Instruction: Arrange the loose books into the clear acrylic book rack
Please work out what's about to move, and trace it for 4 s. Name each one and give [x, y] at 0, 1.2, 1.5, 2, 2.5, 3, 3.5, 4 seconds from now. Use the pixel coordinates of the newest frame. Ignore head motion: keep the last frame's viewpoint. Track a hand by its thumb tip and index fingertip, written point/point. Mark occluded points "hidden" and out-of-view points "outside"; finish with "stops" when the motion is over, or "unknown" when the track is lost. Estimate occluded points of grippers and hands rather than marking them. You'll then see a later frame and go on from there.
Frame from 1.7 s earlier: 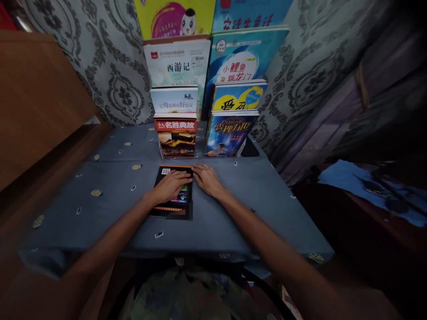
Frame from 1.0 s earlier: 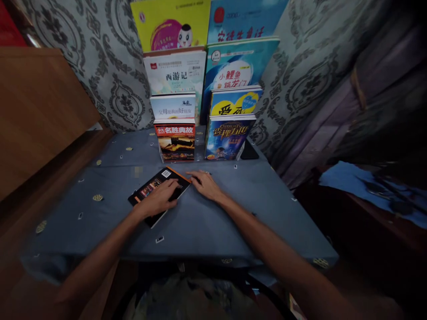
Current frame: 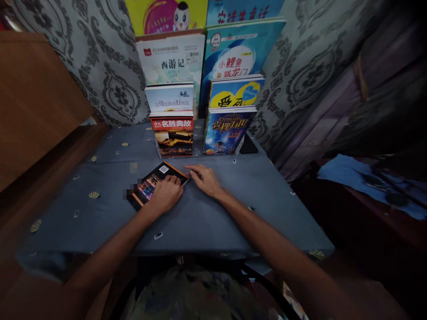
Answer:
left hand: [181, 185]/[178, 185] [160, 181]/[157, 179] [168, 182]/[173, 177] [176, 180]/[180, 176] [175, 195]/[181, 190] [175, 208]/[175, 201] [173, 204]/[176, 201] [175, 207]/[176, 202]
right hand: [190, 172]/[182, 167] [184, 172]/[176, 168] [185, 173]/[176, 169] [187, 175]/[177, 172] [187, 176]/[177, 174] [186, 179]/[176, 179] [184, 188]/[175, 188] [180, 193]/[174, 190]

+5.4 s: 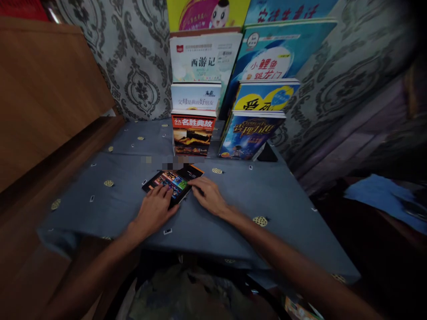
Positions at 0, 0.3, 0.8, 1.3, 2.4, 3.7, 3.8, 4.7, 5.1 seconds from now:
left hand: [177, 202]/[173, 190] [180, 199]/[175, 193] [177, 197]/[175, 199] [178, 202]/[175, 195] [168, 179]/[170, 171] [173, 178]/[179, 172] [168, 180]/[173, 174] [162, 210]/[166, 203] [175, 204]/[178, 194]
right hand: [192, 188]/[184, 185] [196, 181]/[186, 178] [196, 185]/[187, 183] [188, 198]/[180, 198] [187, 196]/[185, 192] [188, 196]/[184, 192] [188, 195]/[184, 191] [193, 191]/[186, 188] [199, 184]/[191, 179]

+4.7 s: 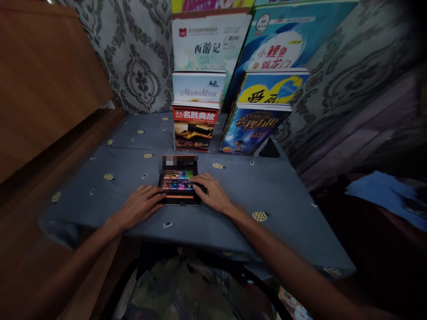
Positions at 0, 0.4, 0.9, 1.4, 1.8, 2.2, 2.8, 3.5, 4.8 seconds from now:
black paperback book with colorful thumbnails and barcode: [179, 180] [179, 175] [180, 171] [180, 171] [180, 171] [181, 171] [179, 171] [179, 172] [182, 167]
left hand: [162, 203]/[166, 197] [176, 198]/[179, 188] [186, 194]/[187, 182] [193, 189]/[195, 184] [195, 193]/[196, 185] [192, 182]/[193, 181] [177, 162]/[178, 154] [176, 161]/[174, 154] [169, 150]/[169, 147]
right hand: [193, 185]/[186, 182] [199, 178]/[192, 173] [202, 175]/[194, 169] [205, 173]/[197, 167] [202, 178]/[194, 173] [197, 168]/[191, 165] [195, 162]/[190, 157] [192, 187]/[187, 179] [196, 169]/[195, 166]

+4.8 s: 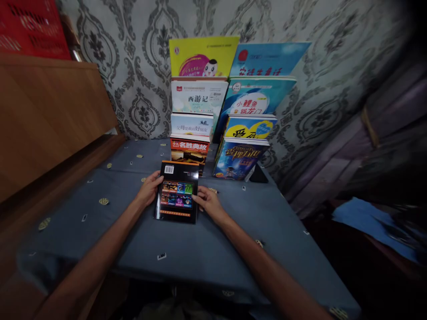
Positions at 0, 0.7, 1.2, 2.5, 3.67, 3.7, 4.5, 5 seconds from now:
black paperback book with colorful thumbnails and barcode: [177, 193] [180, 184] [183, 178] [191, 156] stops
left hand: [166, 177]/[166, 172] [169, 187]/[170, 181] [172, 179]/[172, 170] [179, 155]/[177, 154] [177, 140]/[179, 127] [176, 140]/[179, 128] [173, 146]/[178, 133] [175, 145]/[180, 134]
right hand: [190, 195]/[189, 192] [199, 194]/[196, 193] [202, 183]/[197, 180] [208, 159]/[205, 159] [207, 161]/[204, 160] [206, 161]/[204, 161] [209, 160]/[205, 157] [207, 156]/[205, 150]

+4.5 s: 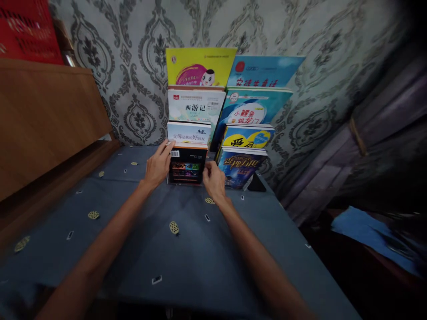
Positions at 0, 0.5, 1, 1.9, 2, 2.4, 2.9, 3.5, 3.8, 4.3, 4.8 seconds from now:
left hand: [169, 155]/[175, 141] [171, 154]/[176, 142] [171, 159]/[170, 148] [173, 159]/[168, 140] [173, 159]/[170, 140] [172, 158]/[172, 140] [171, 157]/[165, 141] [169, 158]/[171, 153] [169, 158]/[171, 155] [169, 158]/[171, 157] [170, 158]/[172, 153]
right hand: [206, 169]/[202, 166] [205, 165]/[203, 158] [201, 174]/[203, 165] [204, 151]/[204, 144] [204, 146]/[203, 142] [206, 148]/[202, 143] unknown

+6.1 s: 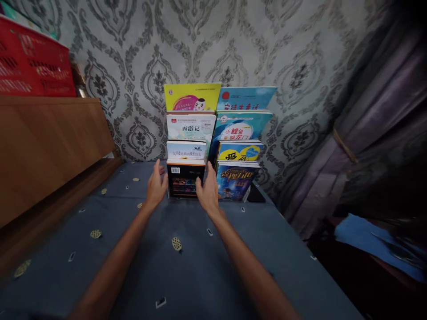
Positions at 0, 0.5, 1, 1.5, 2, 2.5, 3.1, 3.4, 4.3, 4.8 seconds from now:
left hand: [167, 173]/[161, 159] [166, 181]/[166, 170] [169, 170]/[169, 159] [172, 172]/[169, 158] [192, 175]/[201, 162] [182, 179]/[188, 164] [153, 199]/[153, 193] [155, 200]/[155, 195] [167, 166]/[165, 157] [174, 161]/[168, 150]
right hand: [199, 178]/[207, 160] [203, 191]/[205, 177] [196, 177]/[204, 162] [197, 180]/[203, 167] [199, 183]/[202, 170] [201, 204]/[201, 188] [198, 215]/[191, 208] [199, 214]/[192, 208] [202, 173]/[208, 165] [197, 163]/[203, 157]

